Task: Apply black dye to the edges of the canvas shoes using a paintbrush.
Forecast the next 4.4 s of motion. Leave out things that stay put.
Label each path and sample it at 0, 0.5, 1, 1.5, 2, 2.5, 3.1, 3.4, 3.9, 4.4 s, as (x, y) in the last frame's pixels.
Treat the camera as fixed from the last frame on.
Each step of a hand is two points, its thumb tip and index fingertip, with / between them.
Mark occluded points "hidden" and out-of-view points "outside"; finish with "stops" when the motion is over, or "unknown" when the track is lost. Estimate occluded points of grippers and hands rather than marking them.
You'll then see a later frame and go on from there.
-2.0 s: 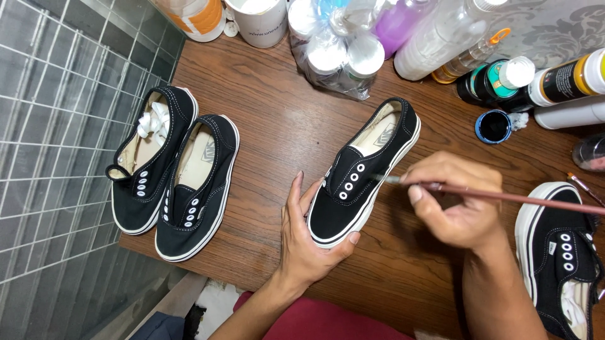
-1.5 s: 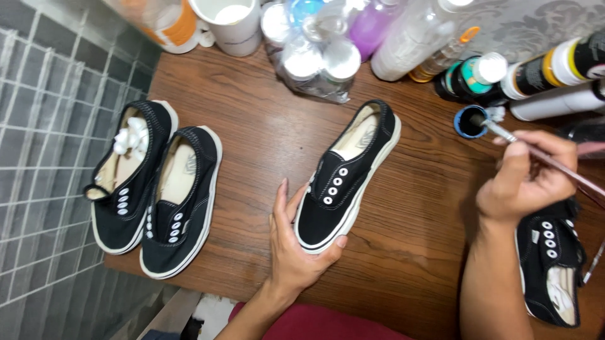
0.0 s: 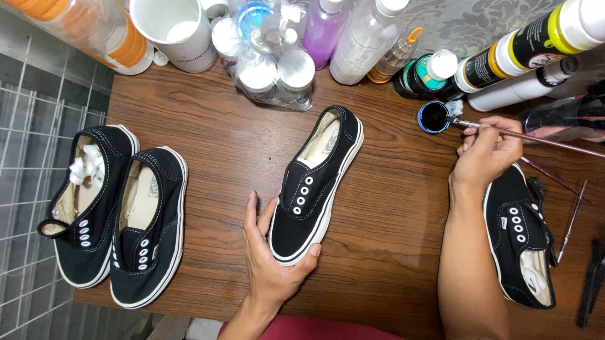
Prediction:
long reddish-brown paintbrush: (529, 137) (529, 138) (531, 144) (522, 141) (519, 131) (517, 129) (517, 124) (518, 127) (505, 128) (516, 131)
small blue cap of black dye: (434, 117) (434, 117) (434, 117) (425, 117) (416, 115) stops
right hand: (486, 130)/(485, 124) (490, 136)/(495, 128) (497, 132)/(501, 129) (478, 129)/(482, 125) (474, 121)/(476, 118) (474, 121)/(475, 119) (472, 109)/(468, 120) (476, 111)/(474, 119) (482, 115)/(481, 122) (489, 114)/(486, 122)

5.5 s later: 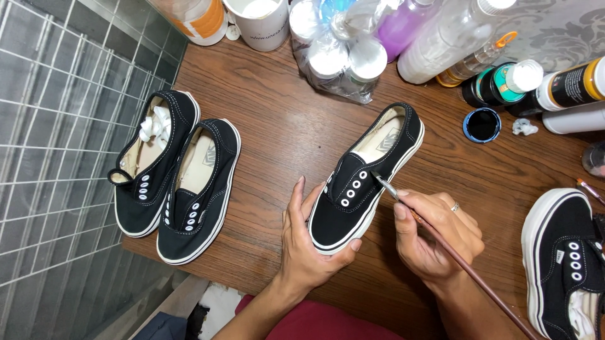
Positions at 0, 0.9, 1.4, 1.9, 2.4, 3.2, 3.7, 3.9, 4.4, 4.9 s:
long reddish-brown paintbrush: (456, 257) (452, 257) (455, 258) (445, 260) (440, 260) (462, 256) (469, 258) (465, 262) (447, 263) (448, 264)
right hand: (401, 203)/(403, 197) (404, 204)/(401, 196) (407, 203)/(404, 196) (395, 203)/(393, 195) (393, 211)/(391, 201) (409, 201)/(407, 195) (412, 206)/(407, 199) (401, 209)/(396, 202) (393, 217)/(390, 206) (401, 220)/(393, 208)

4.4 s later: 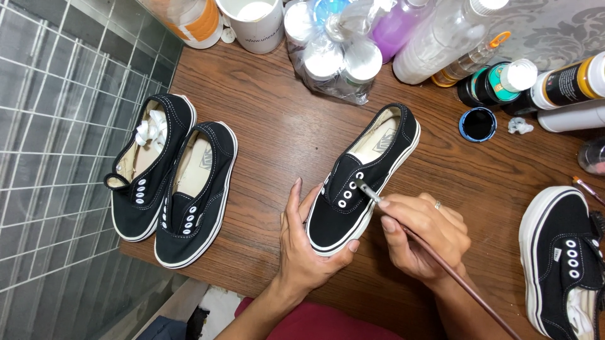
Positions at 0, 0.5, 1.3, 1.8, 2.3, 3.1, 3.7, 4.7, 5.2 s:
long reddish-brown paintbrush: (441, 262) (442, 263) (438, 262) (439, 262) (421, 270) (435, 269) (451, 282) (479, 261) (486, 252)
right hand: (388, 217)/(384, 205) (396, 220)/(388, 208) (383, 211)/(376, 201) (383, 211)/(377, 205) (369, 223)/(366, 215) (382, 220)/(376, 215) (381, 223)/(375, 218) (392, 211)/(385, 211) (406, 197)/(397, 194)

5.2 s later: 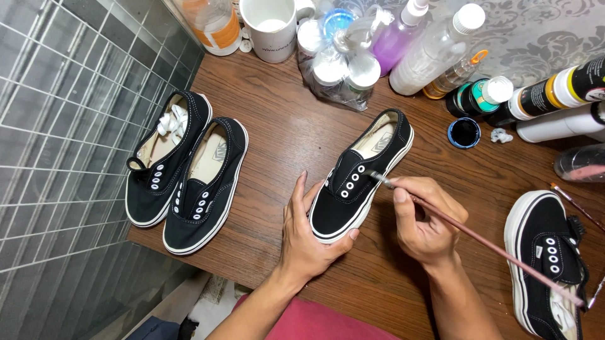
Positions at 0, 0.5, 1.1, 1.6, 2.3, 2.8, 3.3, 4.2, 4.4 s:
long reddish-brown paintbrush: (468, 232) (471, 229) (460, 242) (456, 245) (471, 234) (470, 230) (478, 214) (463, 239) (467, 235)
right hand: (399, 187)/(390, 185) (400, 188)/(392, 186) (388, 208)/(381, 205) (390, 209)/(384, 205) (405, 192)/(401, 185) (400, 191)/(395, 185) (418, 175)/(415, 169) (397, 199)/(394, 191) (405, 188)/(401, 182)

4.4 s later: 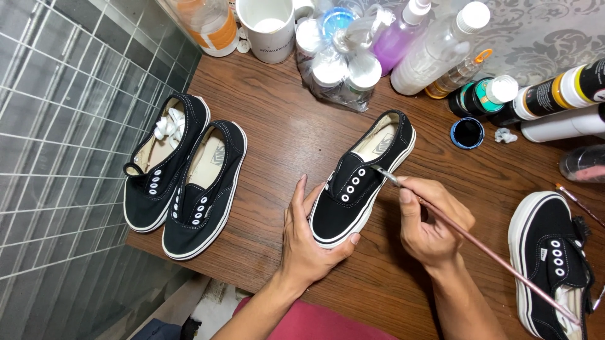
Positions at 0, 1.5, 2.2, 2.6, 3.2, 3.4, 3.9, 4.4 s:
long reddish-brown paintbrush: (468, 237) (554, 159) (552, 168) (550, 170) (556, 173) (518, 170) (471, 236) (473, 232)
black canvas sneaker with white sole: (362, 178) (338, 158) (339, 159) (339, 160) (344, 160) (344, 165) (336, 176) (336, 177)
left hand: (357, 236)/(301, 178) (267, 129)/(291, 103) (265, 129)/(291, 104) (266, 130)/(292, 105) (272, 132)/(293, 106) (277, 128)/(299, 101) (281, 149)/(312, 104) (283, 152)/(311, 106)
right hand: (404, 189)/(401, 182) (504, 123)/(506, 121) (494, 120)/(494, 120) (488, 121)/(489, 120) (507, 137)/(510, 133) (475, 156)/(472, 154) (393, 198)/(389, 195) (387, 192)/(381, 190)

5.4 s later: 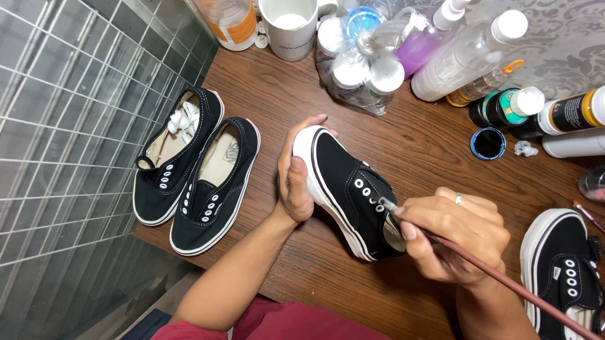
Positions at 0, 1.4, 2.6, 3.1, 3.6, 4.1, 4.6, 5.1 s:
long reddish-brown paintbrush: (492, 271) (499, 254) (492, 266) (496, 272) (505, 249) (489, 257) (490, 262) (493, 264)
black canvas sneaker with white sole: (347, 193) (348, 197) (356, 205) (356, 204) (353, 195) (335, 182) (340, 186) (343, 188)
left hand: (295, 163)/(320, 119) (296, 170)/(329, 119) (309, 205)/(339, 135) (308, 203)/(338, 134) (305, 193)/(319, 136) (337, 248)/(275, 194) (344, 257)/(284, 203) (349, 263)/(290, 209)
right hand: (409, 222)/(397, 216) (432, 225)/(426, 218) (414, 233)/(411, 232) (426, 236)/(412, 231) (445, 219)/(441, 212) (410, 205)/(408, 197) (409, 207)/(405, 203) (409, 215)/(403, 211)

